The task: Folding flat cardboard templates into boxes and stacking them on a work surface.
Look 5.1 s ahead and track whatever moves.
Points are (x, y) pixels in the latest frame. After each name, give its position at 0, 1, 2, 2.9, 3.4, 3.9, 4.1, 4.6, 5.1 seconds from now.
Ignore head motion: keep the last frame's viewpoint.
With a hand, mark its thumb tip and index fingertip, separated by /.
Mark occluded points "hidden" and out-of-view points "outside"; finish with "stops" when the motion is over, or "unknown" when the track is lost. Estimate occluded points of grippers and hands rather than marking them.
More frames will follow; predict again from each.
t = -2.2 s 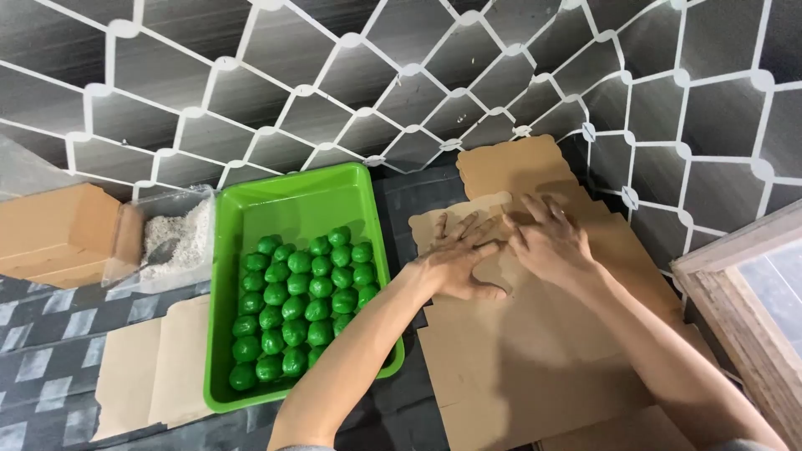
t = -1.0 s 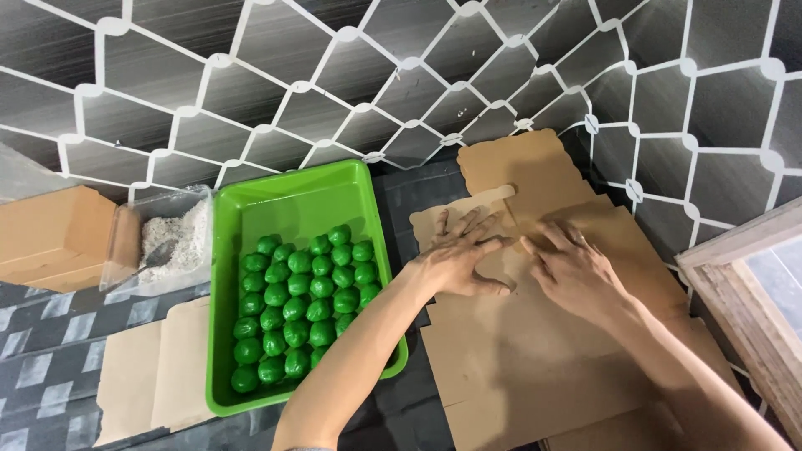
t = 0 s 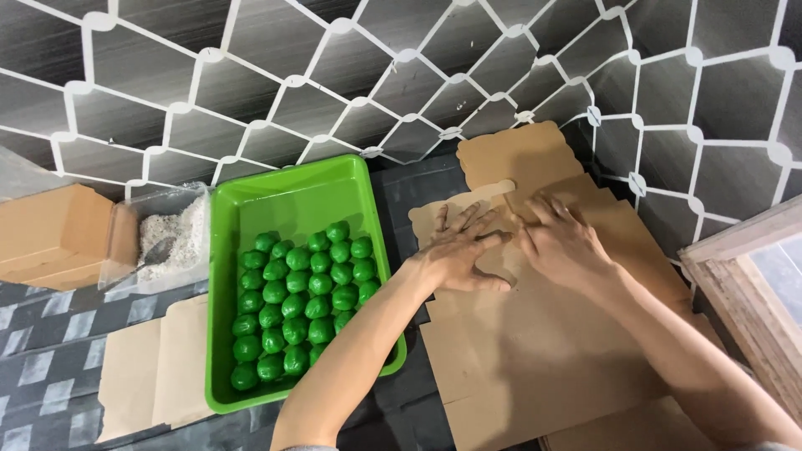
left hand: (510, 290)/(509, 239) (511, 290)/(509, 238) (509, 290)/(512, 237) (509, 278)/(503, 223) (524, 277)/(509, 215) (522, 275)/(501, 226) (525, 276)/(501, 224) (523, 276)/(500, 225) (523, 276)/(497, 230)
right hand: (517, 230)/(521, 238) (501, 211)/(505, 221) (529, 199)/(514, 176) (514, 213)/(495, 201) (517, 213)/(502, 193) (506, 211)/(506, 206) (508, 211)/(505, 203) (503, 205)/(508, 210) (509, 208)/(504, 202)

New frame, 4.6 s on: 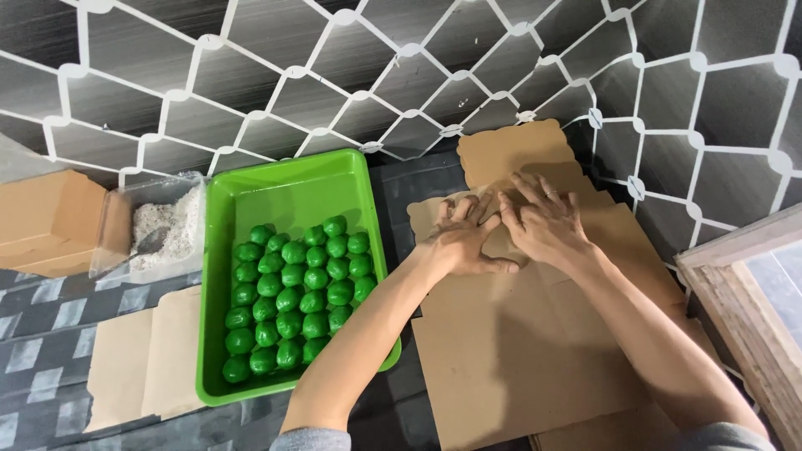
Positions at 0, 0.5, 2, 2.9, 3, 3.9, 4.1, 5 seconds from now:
left hand: (518, 276)/(497, 223) (517, 276)/(493, 229) (510, 275)/(494, 222) (514, 275)/(496, 220) (515, 276)/(496, 221) (512, 275)/(496, 222) (514, 274)/(494, 221) (410, 235)/(435, 217)
right hand: (500, 204)/(505, 209) (506, 207)/(501, 201) (518, 239)/(512, 225) (529, 258)/(522, 241) (530, 262)/(523, 244) (516, 252)/(514, 238) (503, 205)/(502, 190) (513, 229)/(504, 213)

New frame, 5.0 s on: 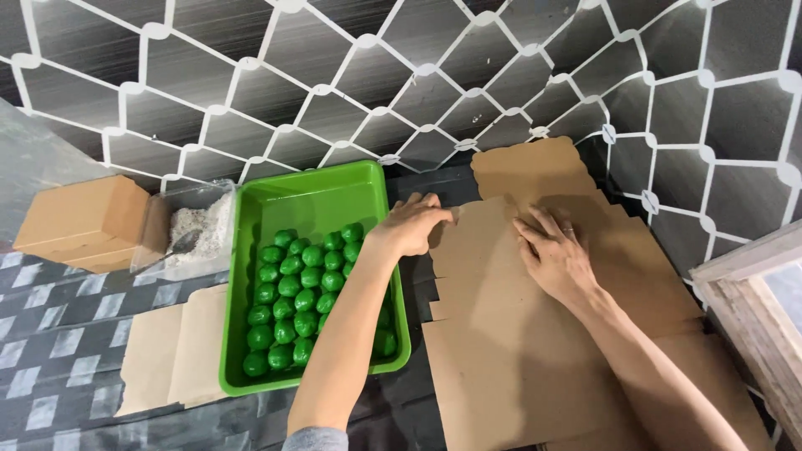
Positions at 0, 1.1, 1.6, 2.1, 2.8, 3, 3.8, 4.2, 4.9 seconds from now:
left hand: (423, 244)/(448, 228) (428, 237)/(436, 224) (423, 237)/(432, 225) (422, 224)/(435, 218) (429, 216)/(432, 202) (434, 216)/(431, 200) (438, 253)/(433, 228) (431, 261)/(438, 225) (433, 269)/(436, 229)
right hand: (523, 241)/(515, 226) (502, 256)/(495, 247) (502, 256)/(494, 246) (502, 254)/(492, 245) (502, 255)/(494, 242) (503, 255)/(495, 241) (475, 283)/(465, 279) (460, 286)/(454, 274) (463, 292)/(459, 290)

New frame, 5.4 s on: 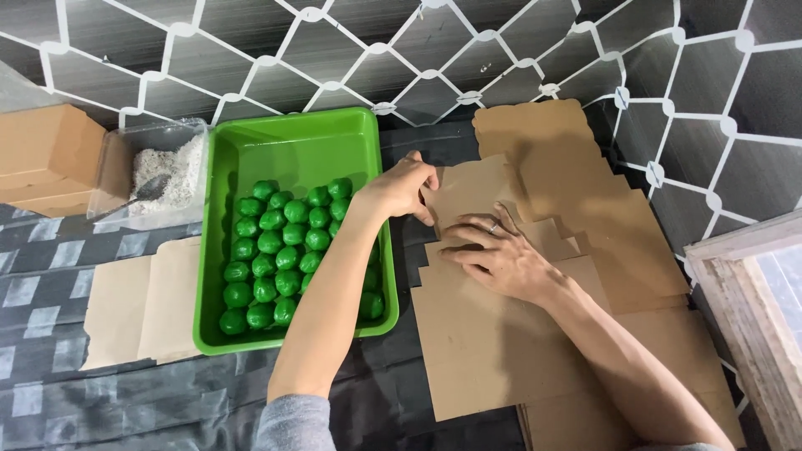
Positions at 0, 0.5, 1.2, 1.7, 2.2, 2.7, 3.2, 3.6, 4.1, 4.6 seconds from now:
left hand: (430, 229)/(430, 191) (437, 229)/(439, 182) (442, 224)/(447, 179) (440, 212)/(439, 199) (441, 221)/(439, 200) (444, 197)/(443, 188) (446, 260)/(424, 186) (437, 258)/(421, 186) stops
right hand: (460, 259)/(453, 260) (462, 259)/(451, 256) (460, 258)/(451, 241) (455, 256)/(452, 242) (457, 256)/(452, 241) (458, 258)/(453, 246) (460, 260)/(452, 245) (438, 255)/(445, 234) (435, 208)/(444, 210) (441, 244)/(444, 224)

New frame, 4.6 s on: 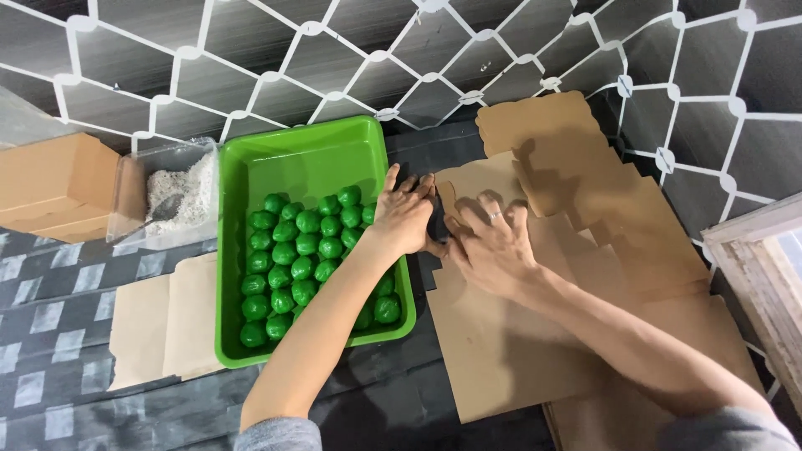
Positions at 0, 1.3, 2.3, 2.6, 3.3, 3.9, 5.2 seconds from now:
right hand: (452, 243)/(453, 224) (450, 242)/(453, 225) (446, 231)/(452, 211) (447, 218)/(449, 202) (447, 220)/(450, 204) (444, 211)/(445, 196) (446, 210)/(449, 194)

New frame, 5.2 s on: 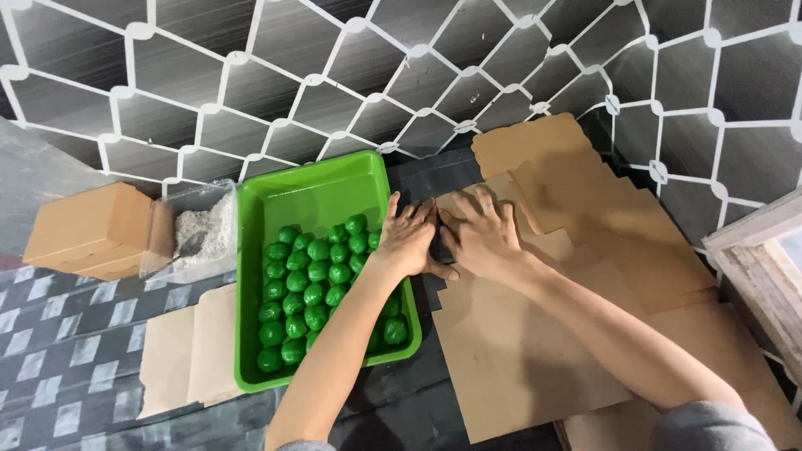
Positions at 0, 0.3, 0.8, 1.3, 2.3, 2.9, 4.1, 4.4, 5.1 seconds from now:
left hand: (460, 278)/(434, 212) (446, 275)/(432, 210) (462, 281)/(433, 212) (455, 279)/(432, 212) (456, 266)/(424, 204) (458, 253)/(439, 204) (457, 271)/(434, 255) stops
right hand: (443, 232)/(446, 216) (454, 268)/(457, 250) (443, 229)/(444, 216) (452, 258)/(464, 258) (448, 227)/(452, 218) (448, 230)/(455, 219) (448, 228)/(432, 206) (448, 235)/(433, 212) (447, 226)/(439, 221)

